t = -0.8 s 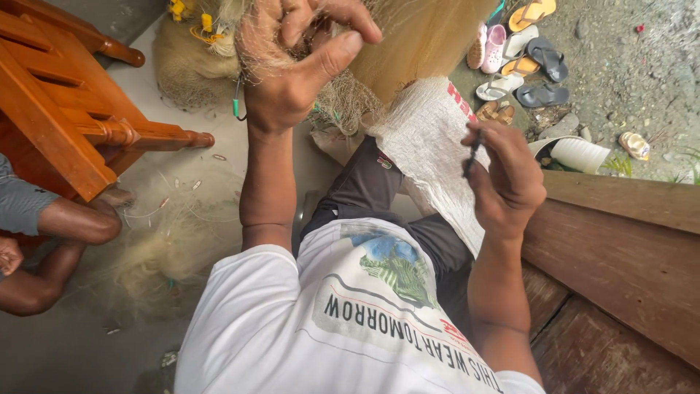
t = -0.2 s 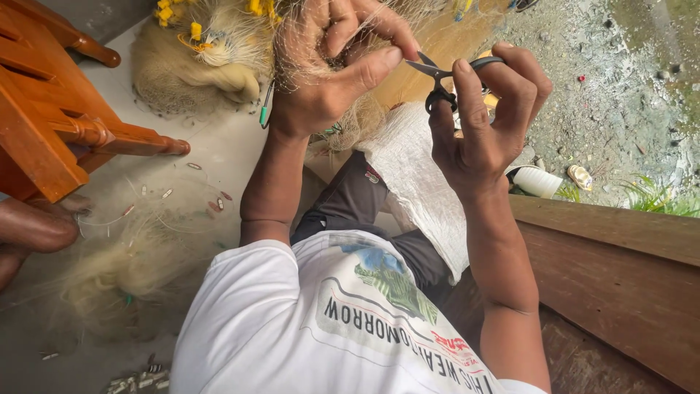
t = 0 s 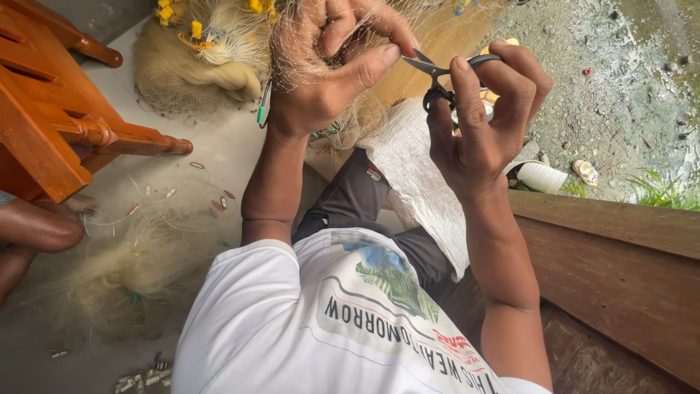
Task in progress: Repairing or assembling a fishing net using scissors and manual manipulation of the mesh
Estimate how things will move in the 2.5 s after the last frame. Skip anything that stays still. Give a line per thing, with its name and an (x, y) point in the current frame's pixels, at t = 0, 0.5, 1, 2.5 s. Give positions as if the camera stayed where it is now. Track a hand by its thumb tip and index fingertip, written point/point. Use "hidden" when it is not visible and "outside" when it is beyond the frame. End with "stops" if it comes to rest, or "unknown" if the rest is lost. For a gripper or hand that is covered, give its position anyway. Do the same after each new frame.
small black-handled scissors: (436, 73) (439, 75) (441, 74) (430, 48)
beige fishing net mesh: (332, 69) (339, 71) (342, 68) (335, 46)
left hand: (394, 44)/(333, 47) (402, 51)/(338, 52) (403, 51)/(343, 50) (386, 15)/(402, 28)
right hand: (443, 99)/(456, 64) (446, 101)/(453, 68) (448, 98)/(456, 67) (433, 78)/(444, 36)

